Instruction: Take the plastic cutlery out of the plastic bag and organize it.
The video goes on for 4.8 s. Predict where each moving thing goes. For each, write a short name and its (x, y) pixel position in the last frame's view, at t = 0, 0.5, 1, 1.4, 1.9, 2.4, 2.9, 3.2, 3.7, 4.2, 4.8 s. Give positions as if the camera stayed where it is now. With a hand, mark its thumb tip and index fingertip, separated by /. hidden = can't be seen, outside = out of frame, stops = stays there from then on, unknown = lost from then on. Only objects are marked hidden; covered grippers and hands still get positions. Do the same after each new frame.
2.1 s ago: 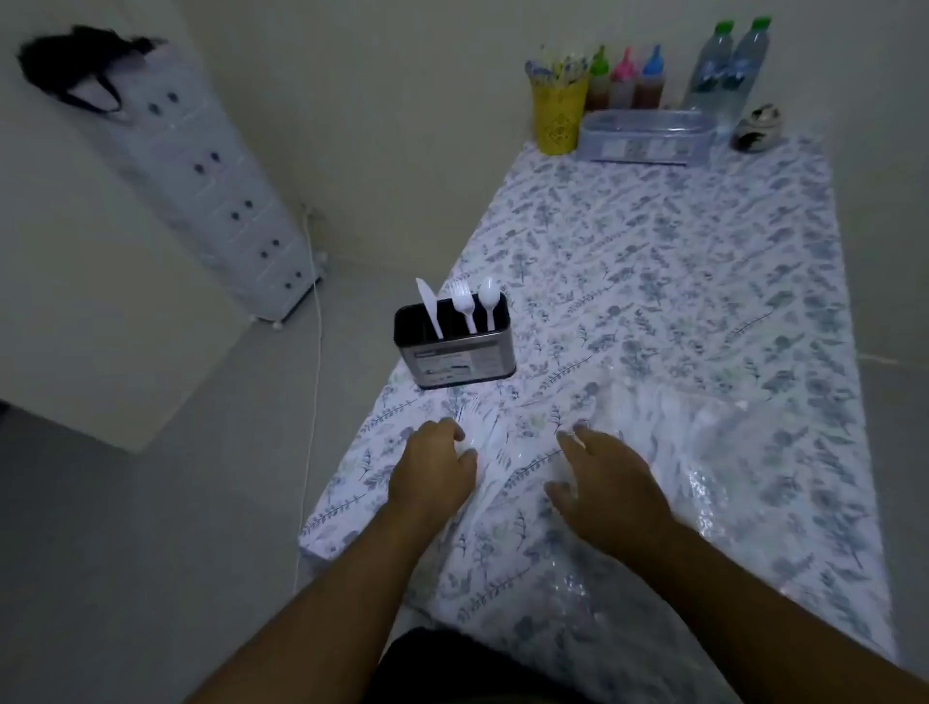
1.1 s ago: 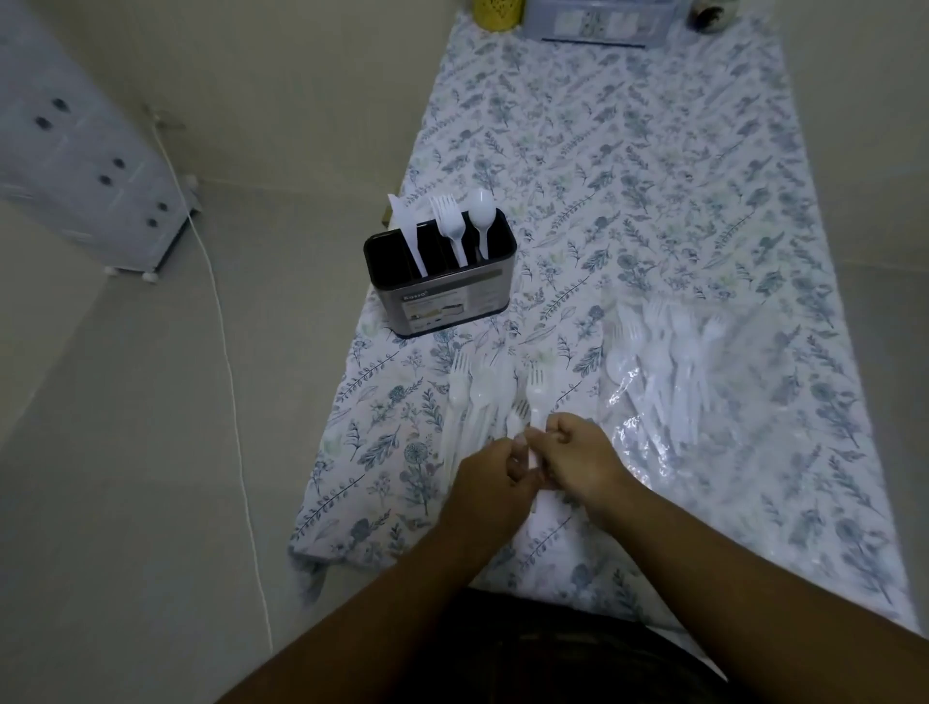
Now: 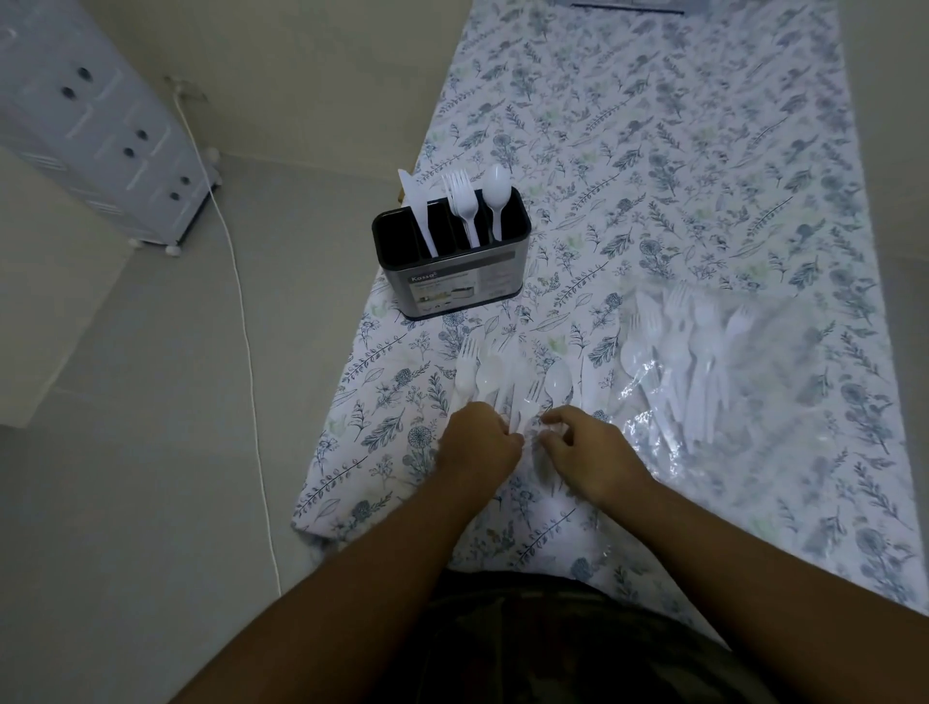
bunch of white plastic knives: (512, 389) (570, 420) (576, 420) (562, 409) (568, 419) (566, 423) (570, 426) (570, 425) (569, 425) (573, 427) (634, 434)
bunch of white plastic forks: (473, 373) (473, 373) (473, 373) (473, 373) (473, 373) (478, 375) (483, 381) (489, 382) stops
left hand: (520, 432)/(503, 445) (509, 413)/(487, 406) (521, 425)/(519, 436) (553, 428)/(538, 444) (536, 427)/(531, 444) (475, 424)/(446, 401) (461, 415)/(429, 410) (487, 412)/(465, 422) (489, 439)/(474, 448) (502, 445)/(495, 444) (529, 451)/(519, 437)
right hand: (544, 427)/(541, 417) (552, 408)/(554, 427) (559, 413)/(547, 424) (544, 405)/(543, 428) (555, 407)/(546, 409) (546, 431)/(540, 430) (551, 428)/(542, 424) (552, 424)/(542, 419) (545, 423)/(536, 421) (552, 427)/(543, 423) (603, 416)/(606, 419)

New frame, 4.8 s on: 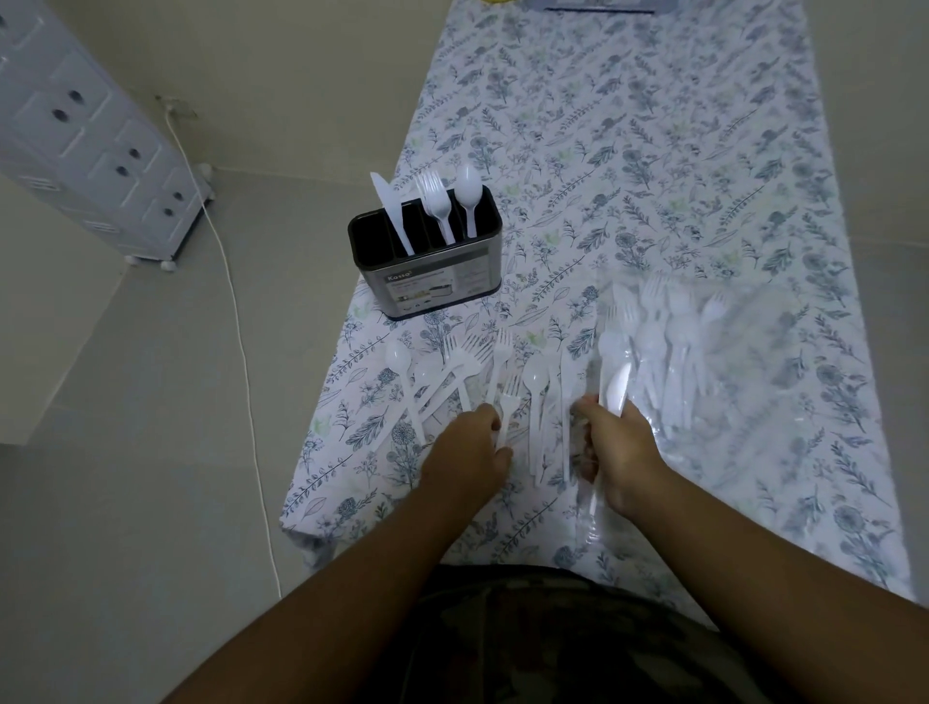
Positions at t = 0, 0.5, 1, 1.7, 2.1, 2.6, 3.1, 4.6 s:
bunch of white plastic knives: (610, 421) (619, 421) (597, 415) (551, 384) (538, 376) (508, 395) (453, 332) (390, 215)
left hand: (509, 442)/(500, 429) (574, 432)/(555, 432) (584, 437)/(572, 451) (518, 414)/(549, 401) (516, 388)/(522, 379) (497, 386)/(504, 369) (437, 325)/(438, 308) (443, 396)/(430, 390)
right hand: (580, 405)/(583, 408) (603, 409)/(596, 397) (570, 411)/(572, 407) (527, 377)/(527, 362) (540, 368)/(519, 391) (507, 380)/(480, 402) (442, 331)/(437, 318) (487, 395)/(503, 420)

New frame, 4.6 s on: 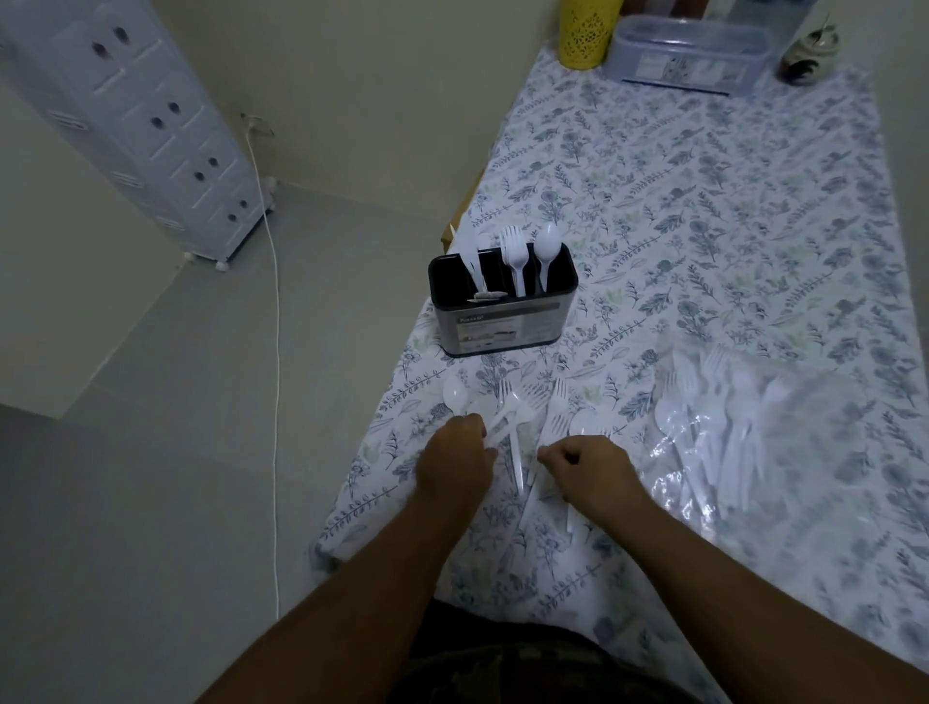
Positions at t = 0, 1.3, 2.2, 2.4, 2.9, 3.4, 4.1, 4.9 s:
bunch of white plastic forks: (511, 421) (607, 463) (620, 479) (621, 481) (615, 466) (606, 469) (607, 468) (597, 462)
left hand: (495, 441)/(482, 432) (586, 460)/(568, 470) (590, 466)/(595, 466) (581, 457)/(585, 461) (591, 443)/(593, 460) (587, 446)/(596, 458) (581, 459)/(595, 468) (574, 455)/(581, 464)
right hand: (542, 447)/(554, 475) (576, 438)/(575, 466) (603, 452)/(588, 464) (611, 455)/(598, 472) (597, 468)/(578, 463) (597, 467)/(576, 475) (591, 469)/(595, 449) (610, 460)/(610, 449)

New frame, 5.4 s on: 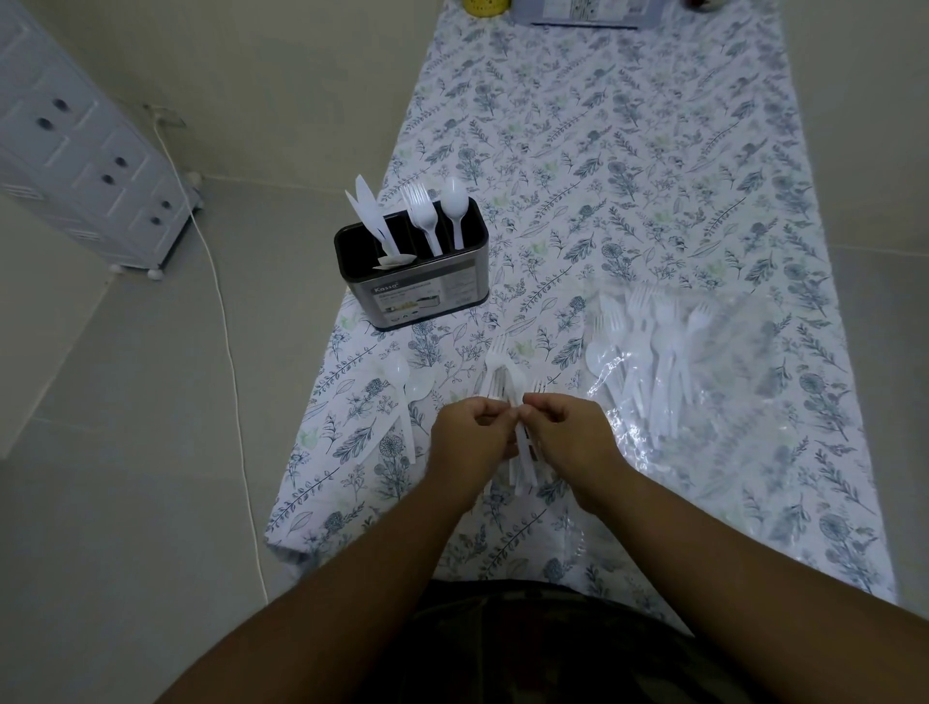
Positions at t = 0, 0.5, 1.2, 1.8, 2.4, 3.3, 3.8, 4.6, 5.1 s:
bunch of white plastic forks: (517, 421) (532, 430) (532, 431) (545, 428) (551, 421) (574, 437) (559, 427) (524, 408) (457, 215)
white plastic spoon: hidden hidden (515, 413) (502, 410) (481, 354) stops
left hand: (513, 413)/(512, 414) (490, 411)/(500, 404) (485, 432)/(485, 406) (507, 437)/(494, 420) (536, 418)/(526, 392) (547, 442)/(546, 418) (552, 430)/(547, 403) (521, 415)/(513, 389) (441, 230)/(438, 196)
right hand: (523, 407)/(523, 395) (524, 426)/(526, 418) (523, 422)/(527, 413) (537, 429)/(541, 434) (541, 418)/(550, 420) (569, 437)/(565, 431) (551, 427)/(557, 413) (529, 416)/(521, 403) (460, 231)/(450, 210)

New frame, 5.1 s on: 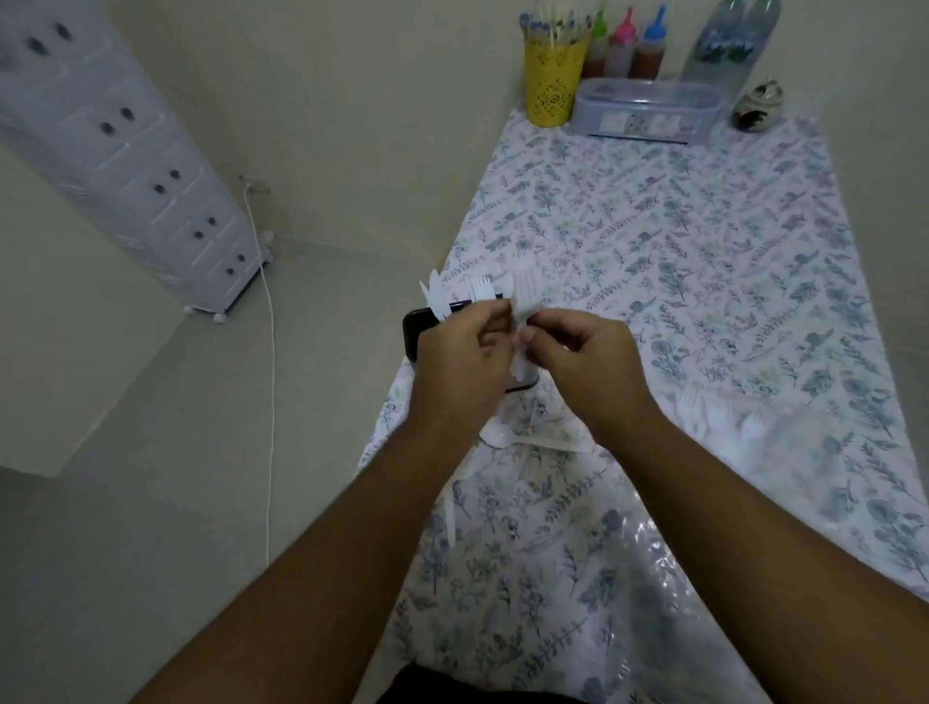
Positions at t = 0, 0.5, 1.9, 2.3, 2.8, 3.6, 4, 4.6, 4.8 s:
bunch of white plastic forks: (524, 316) (491, 300) (486, 311) stops
pair of white plastic spoons: (449, 508) (449, 508) (501, 516) (530, 537) (598, 532) (558, 508) (553, 470) (533, 256) (523, 261)
white plastic spoon: (531, 440) (531, 440) (531, 440) (531, 440) (539, 443) (554, 497) (553, 470) (533, 256) (523, 261)
left hand: (511, 332)/(510, 301) (474, 306)/(475, 310) (505, 530)/(507, 526) (525, 532)/(539, 532) (488, 430)/(483, 432) (532, 440)/(522, 437) (552, 440)/(551, 438) (531, 246)/(527, 221) (517, 247)/(517, 231)
right hand: (528, 334)/(520, 314) (499, 306)/(492, 307) (510, 491)/(497, 501) (526, 491)/(513, 502) (591, 508)/(578, 520) (556, 484)/(541, 453) (557, 457)/(550, 425) (545, 254)/(548, 227) (533, 258)/(536, 232)

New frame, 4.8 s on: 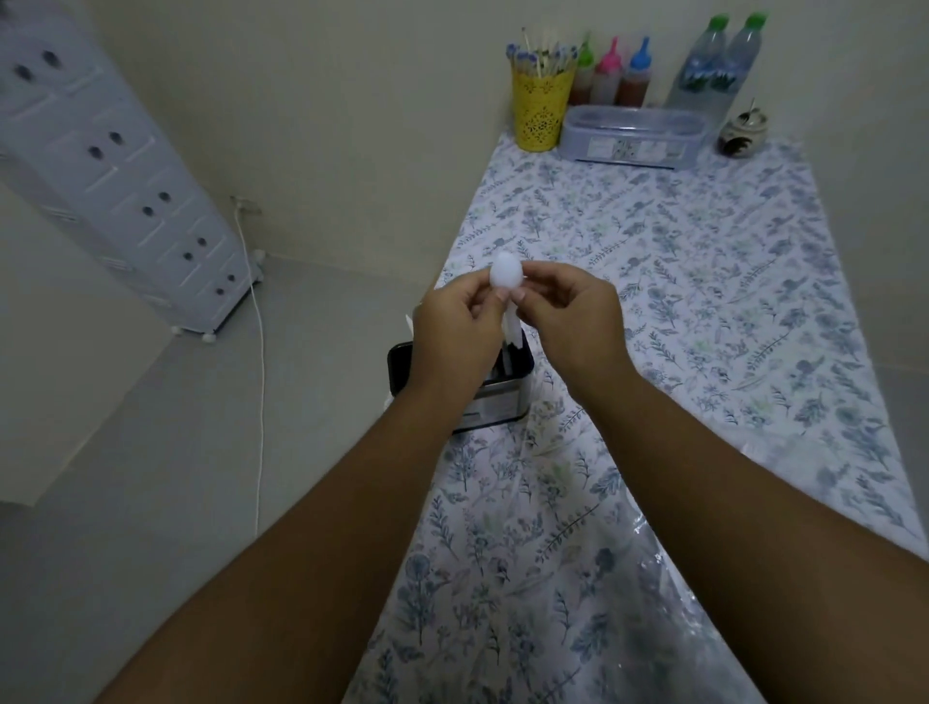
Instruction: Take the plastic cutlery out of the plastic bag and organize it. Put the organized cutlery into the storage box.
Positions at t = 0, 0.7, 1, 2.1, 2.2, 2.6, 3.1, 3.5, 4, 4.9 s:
clear plastic bag of cutlery: (668, 573) (773, 544) (763, 617) (749, 627) (745, 624) (741, 618) (746, 615) (757, 619) (789, 640) (640, 630)
pair of white plastic spoons: (508, 298) (507, 335) stops
white plastic spoon: (508, 298) (507, 335) stops
left hand: (501, 286)/(501, 270) (630, 545)/(634, 511) (638, 661)/(668, 606) (562, 688)/(571, 628) (561, 685)/(572, 628) (570, 703)/(593, 641) outside/(598, 669) outside/(596, 664) outside/(616, 643) (497, 540)/(505, 552)
right hand: (518, 297)/(520, 270) (644, 522)/(630, 513) outside/(705, 687) (611, 643)/(623, 646) (600, 650)/(622, 649) (609, 626)/(621, 643) (609, 624)/(624, 641) (638, 605)/(654, 627) (660, 594)/(688, 615) (681, 579)/(682, 488)

